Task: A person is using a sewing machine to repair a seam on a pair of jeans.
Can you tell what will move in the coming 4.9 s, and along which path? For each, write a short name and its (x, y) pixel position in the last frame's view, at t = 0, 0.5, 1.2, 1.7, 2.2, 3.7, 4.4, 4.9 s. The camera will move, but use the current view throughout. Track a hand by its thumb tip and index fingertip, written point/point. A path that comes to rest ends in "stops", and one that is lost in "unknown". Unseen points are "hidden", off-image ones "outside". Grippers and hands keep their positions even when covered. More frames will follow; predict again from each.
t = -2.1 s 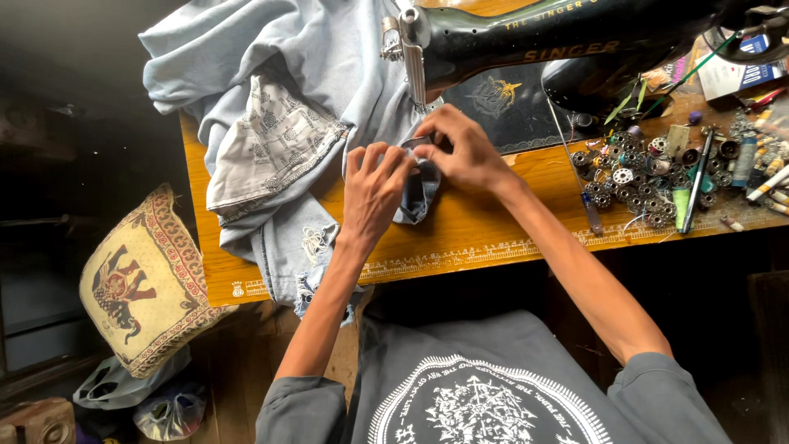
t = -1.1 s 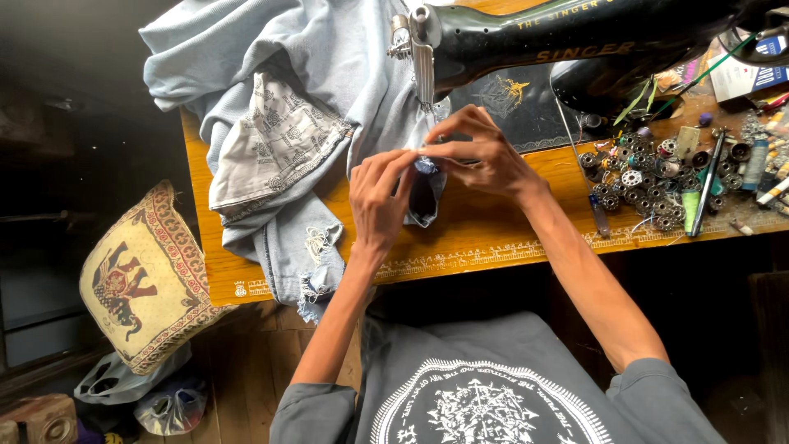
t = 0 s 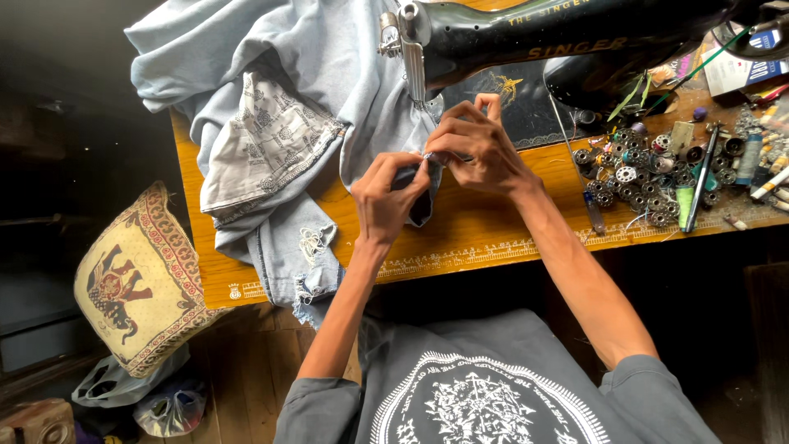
left hand: (429, 162)/(424, 158) (421, 168)/(420, 144) (435, 142)/(425, 155) (432, 147)/(424, 158) (433, 135)/(434, 151) (441, 140)/(432, 156) (433, 140)/(435, 153) (421, 152)/(419, 164)
right hand: (427, 148)/(429, 154) (439, 149)/(434, 150) (440, 158)/(436, 156) (422, 159)/(439, 161) (437, 167)/(430, 154) (432, 160)/(454, 156) (438, 170)/(434, 167) (457, 164)/(435, 160)

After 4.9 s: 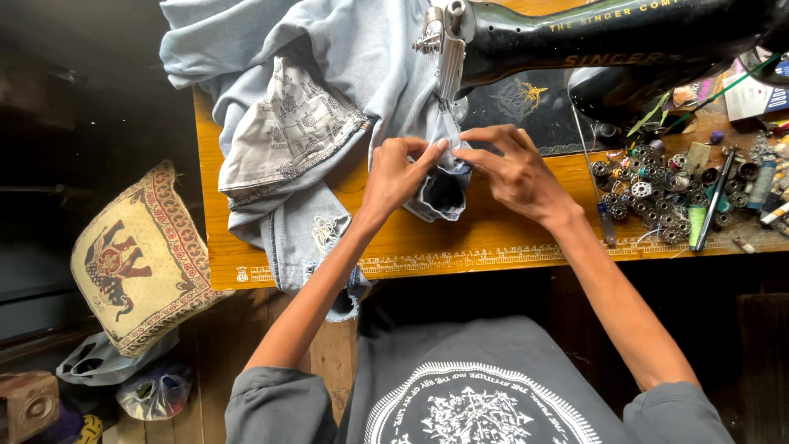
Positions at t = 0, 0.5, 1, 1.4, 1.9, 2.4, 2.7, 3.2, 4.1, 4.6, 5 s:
left hand: (446, 145)/(442, 158) (491, 185)/(452, 144) (440, 151)/(439, 138) (437, 141)/(431, 138) (440, 133)/(426, 106) (438, 140)/(433, 144) (428, 127)/(427, 134) (442, 151)/(430, 138) (431, 158)/(432, 147) (434, 173)/(442, 159) (441, 173)/(442, 174)
right hand: (480, 161)/(459, 155) (453, 156)/(463, 157) (454, 128)/(458, 129) (461, 127)/(461, 118) (437, 167)/(436, 171) (442, 166)/(425, 168) (436, 175)/(424, 176) (447, 165)/(434, 166) (439, 170)/(448, 169) (447, 175)/(445, 165) (456, 177)/(466, 180)

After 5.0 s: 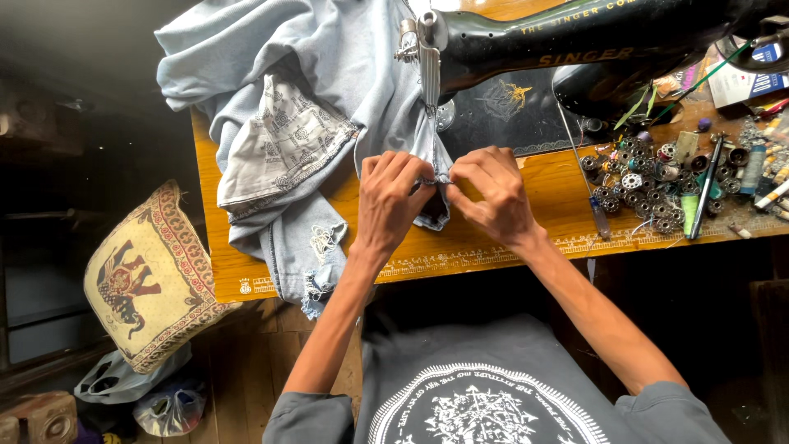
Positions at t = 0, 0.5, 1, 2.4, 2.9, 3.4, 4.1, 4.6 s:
left hand: (428, 178)/(428, 179) (423, 170)/(422, 185) (428, 181)/(436, 183) (433, 194)/(438, 187) (432, 209)/(439, 174) (424, 204)/(439, 174) (422, 197)/(432, 181) (423, 195)/(432, 174)
right hand: (444, 181)/(453, 183) (440, 189)/(447, 192) (456, 170)/(446, 174) (446, 201)/(454, 197) (448, 204)/(451, 203) (445, 208)/(445, 205) (446, 204)/(447, 201) (445, 197)/(445, 197)

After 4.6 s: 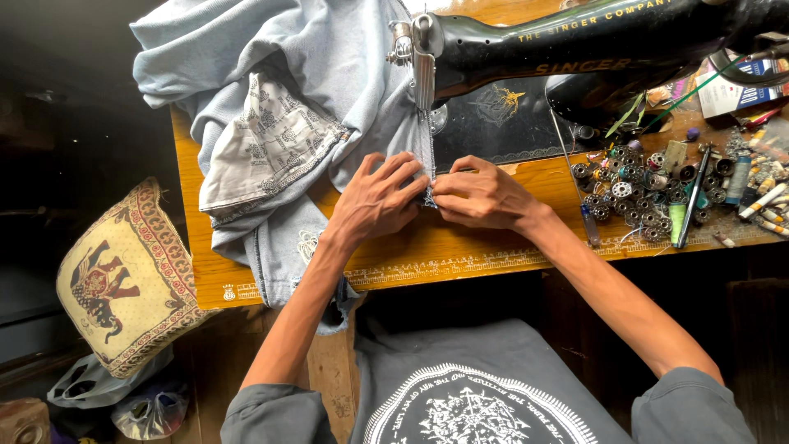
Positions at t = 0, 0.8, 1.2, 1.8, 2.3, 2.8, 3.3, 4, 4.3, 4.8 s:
left hand: (415, 201)/(425, 179) (411, 193)/(424, 169) (410, 189)/(423, 165) (414, 177)/(420, 172) (416, 174)/(419, 165) (412, 165)/(414, 167) (416, 160)/(419, 159) (411, 151)/(417, 158) (412, 148)/(418, 154) (413, 143)/(417, 150)
right hand: (438, 203)/(438, 204) (437, 193)/(435, 192) (439, 190)/(432, 189) (435, 188)/(431, 183) (435, 182)/(430, 178) (431, 174)/(431, 172) (436, 166)/(432, 165) (437, 161)/(433, 159) (434, 160)/(432, 158) (435, 155)/(433, 152)

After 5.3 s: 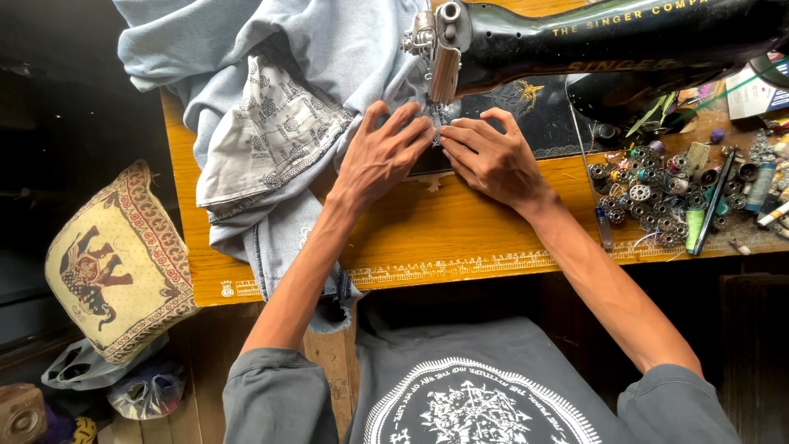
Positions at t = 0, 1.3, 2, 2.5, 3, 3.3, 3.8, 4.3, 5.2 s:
left hand: (419, 135)/(427, 136) (425, 128)/(425, 126) (424, 122)/(429, 112) (421, 113)/(431, 109) (424, 114)/(432, 111) (426, 116)/(430, 114) (420, 118)/(429, 118) (420, 111)/(428, 111) (422, 105)/(431, 99)
right hand: (446, 148)/(441, 141) (450, 146)/(445, 129) (449, 148)/(446, 125) (535, 129)/(530, 123) (679, 102)/(655, 120) (714, 93)/(691, 108) (681, 100)/(657, 120) (523, 94)/(501, 111) (481, 26)/(451, 24)

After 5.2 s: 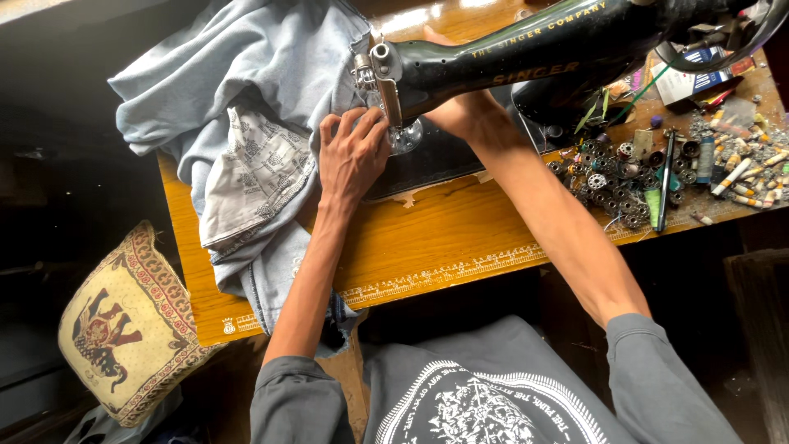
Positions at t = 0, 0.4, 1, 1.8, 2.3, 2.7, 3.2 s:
left hand: (383, 130)/(390, 123) (385, 129)/(392, 120) (384, 134)/(389, 119) (383, 137)/(382, 104) (405, 154)/(399, 136) (483, 229)/(488, 192) (355, 137)/(369, 108)
right hand: (416, 56)/(391, 58) (419, 29)/(385, 38) (465, 79)/(438, 77) (477, 197)/(472, 190) (527, 213)/(520, 205) (517, 220)/(509, 209) (455, 216)/(449, 202)

